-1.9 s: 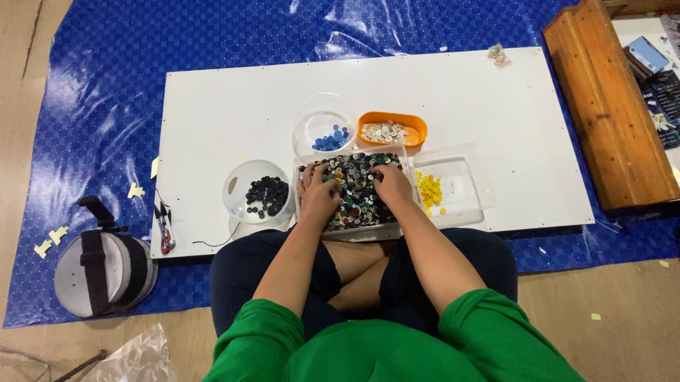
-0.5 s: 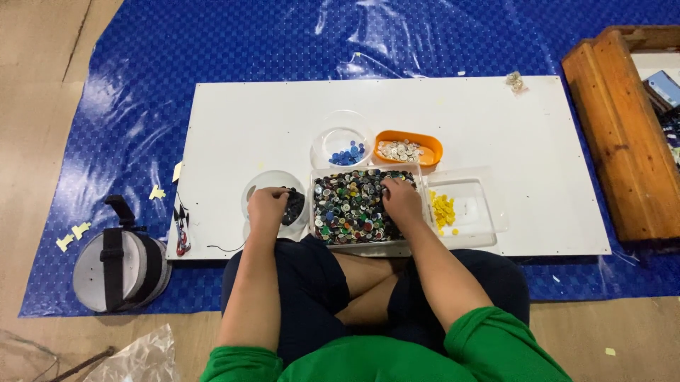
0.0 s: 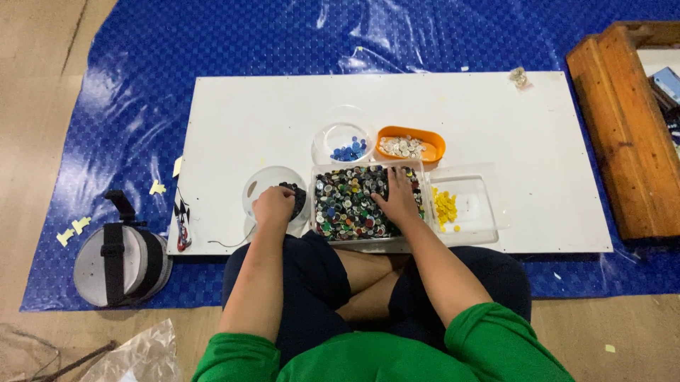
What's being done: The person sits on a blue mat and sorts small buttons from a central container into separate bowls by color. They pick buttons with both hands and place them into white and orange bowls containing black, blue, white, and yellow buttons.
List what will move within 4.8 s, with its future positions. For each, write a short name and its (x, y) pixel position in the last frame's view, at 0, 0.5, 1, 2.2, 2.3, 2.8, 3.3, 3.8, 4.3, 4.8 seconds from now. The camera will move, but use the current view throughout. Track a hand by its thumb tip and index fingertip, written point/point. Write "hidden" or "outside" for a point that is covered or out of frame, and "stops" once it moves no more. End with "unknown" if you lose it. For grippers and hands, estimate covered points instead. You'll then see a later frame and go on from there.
left hand: (290, 198)/(293, 195) (296, 189)/(293, 184) (353, 210)/(354, 190) (350, 209)/(348, 202) (350, 210)/(347, 202) (348, 204)/(346, 202) (347, 202)/(351, 192) (347, 196)/(347, 195) (347, 187)/(350, 176) (348, 185)/(345, 184)
right hand: (372, 192)/(389, 168) (363, 200)/(360, 182) (383, 184)/(378, 182) (380, 184)/(371, 176) (383, 186)/(373, 177) (384, 184)/(377, 177) (384, 183)/(383, 175) (383, 183)/(383, 176) (381, 185)/(381, 179) (390, 184)/(385, 180)

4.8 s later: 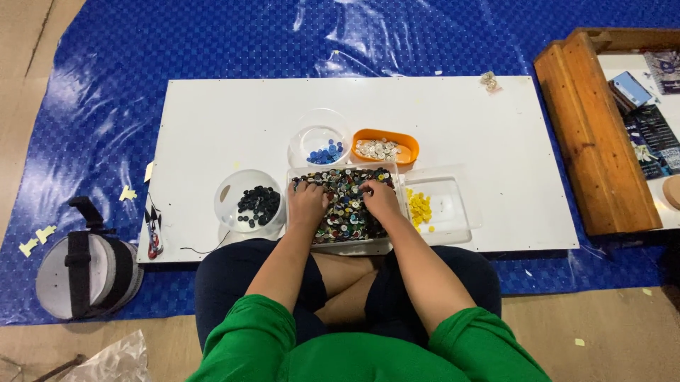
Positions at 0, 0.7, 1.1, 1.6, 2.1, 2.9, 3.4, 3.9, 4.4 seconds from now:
white button: (362, 188) (359, 185) (357, 183) (376, 164) hidden hidden hidden hidden hidden
black button: hidden (301, 192) (272, 202) hidden hidden hidden hidden hidden hidden
left hand: (324, 193)/(321, 192) (304, 193)/(302, 192) (272, 205)/(272, 204) (268, 208)/(270, 208) (270, 207)/(272, 207) (269, 203)/(268, 204) (326, 227)/(318, 207) (345, 244)/(331, 204) (326, 234)/(332, 195)
right hand: (365, 192)/(361, 187) (360, 195)/(357, 191) (356, 182)/(355, 181) (378, 169)/(378, 161) (395, 158)/(397, 146) (365, 201)/(380, 180) (366, 200)/(373, 189) (358, 192)/(357, 188) (317, 235)/(319, 219)

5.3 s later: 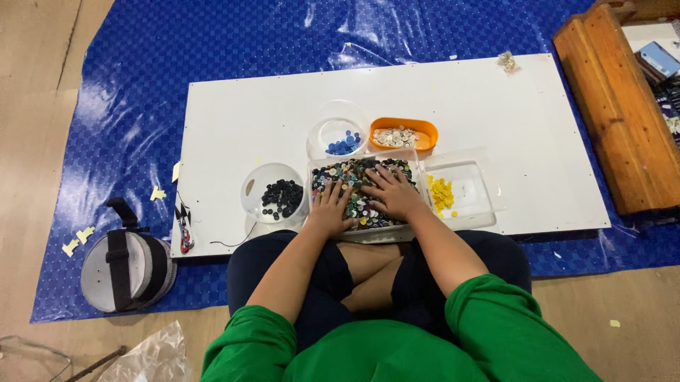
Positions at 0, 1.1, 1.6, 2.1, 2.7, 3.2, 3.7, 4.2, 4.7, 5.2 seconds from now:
left hand: (359, 222)/(350, 188) (347, 209)/(352, 200) (347, 209)/(350, 202) (347, 208)/(352, 200) (357, 201)/(355, 196) (357, 201)/(355, 197) (356, 202)/(353, 198) (354, 198)/(352, 196) (349, 192)/(350, 192) (344, 191)/(343, 189)
right hand: (368, 204)/(360, 188) (371, 190)/(368, 175) (369, 199)/(369, 195) (367, 199)/(367, 195) (377, 180)/(377, 179) (384, 174)/(383, 173) stops

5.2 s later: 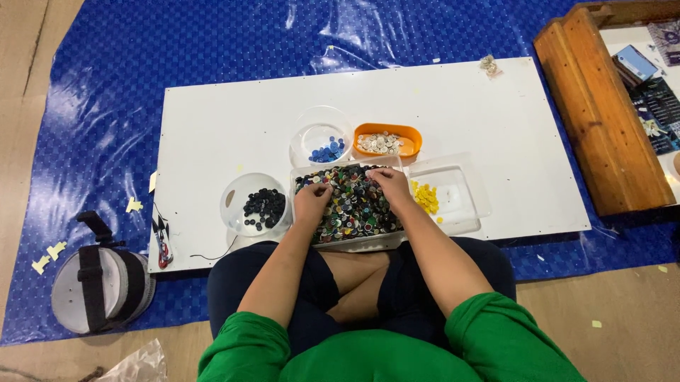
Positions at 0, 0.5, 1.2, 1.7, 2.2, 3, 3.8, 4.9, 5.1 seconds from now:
black button: (329, 187) (325, 186) (301, 184) (267, 196) hidden hidden hidden hidden hidden
left hand: (332, 191)/(331, 189) (329, 193)/(329, 187) (302, 191)/(302, 181) (265, 203)/(268, 197) (302, 202)/(305, 198) (327, 228)/(326, 216) (327, 219)/(327, 216) (329, 220)/(330, 209) (333, 219)/(328, 208)
right hand: (369, 172)/(370, 171) (381, 172)/(384, 174) (390, 157)/(385, 155) (384, 211)/(378, 197) (353, 220)/(348, 193) (358, 207)/(355, 199) (363, 183)/(356, 181) (345, 219)/(345, 190) (337, 227)/(328, 205)

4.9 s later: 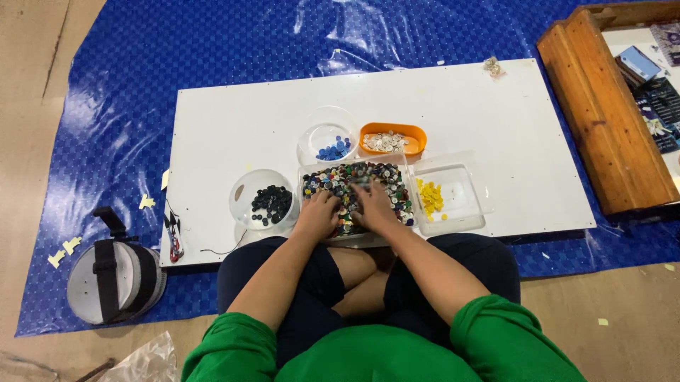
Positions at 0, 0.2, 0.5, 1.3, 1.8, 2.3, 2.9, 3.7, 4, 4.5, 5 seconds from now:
left hand: (337, 214)/(338, 204) (340, 213)/(335, 203) (340, 213)/(336, 205) (341, 214)/(340, 189) (341, 213)/(341, 191) (341, 211)/(341, 190) (342, 211)/(342, 190) (343, 213)/(344, 196) (345, 215)/(345, 208) (344, 222)/(341, 211) (343, 217)/(344, 214)
right hand: (352, 212)/(353, 184) (344, 220)/(336, 199) (361, 203)/(354, 201) (378, 198)/(375, 191) (371, 199)/(366, 197) (365, 198)/(364, 198) (369, 182)/(369, 181) (396, 155)/(398, 154) (347, 187)/(348, 184) (311, 194)/(303, 189) (386, 215)/(388, 205)

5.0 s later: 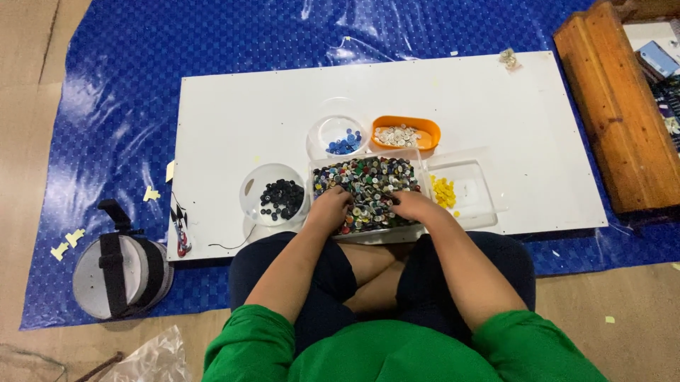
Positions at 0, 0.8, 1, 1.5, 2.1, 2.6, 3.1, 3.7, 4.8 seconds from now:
left hand: (348, 206)/(349, 203) (346, 217)/(338, 191) (342, 214)/(341, 194) (333, 185)/(328, 170) (326, 176)/(323, 168) (328, 176)/(327, 169) (329, 179)/(328, 171) (334, 182)/(333, 175) (345, 210)/(349, 196)
right hand: (391, 205)/(393, 195) (350, 207)/(340, 187) (353, 205)/(349, 191) (379, 173)/(386, 157) (331, 196)/(334, 180) (353, 204)/(350, 194) (324, 233)/(323, 225) (375, 195)/(370, 190) (382, 193)/(377, 183)

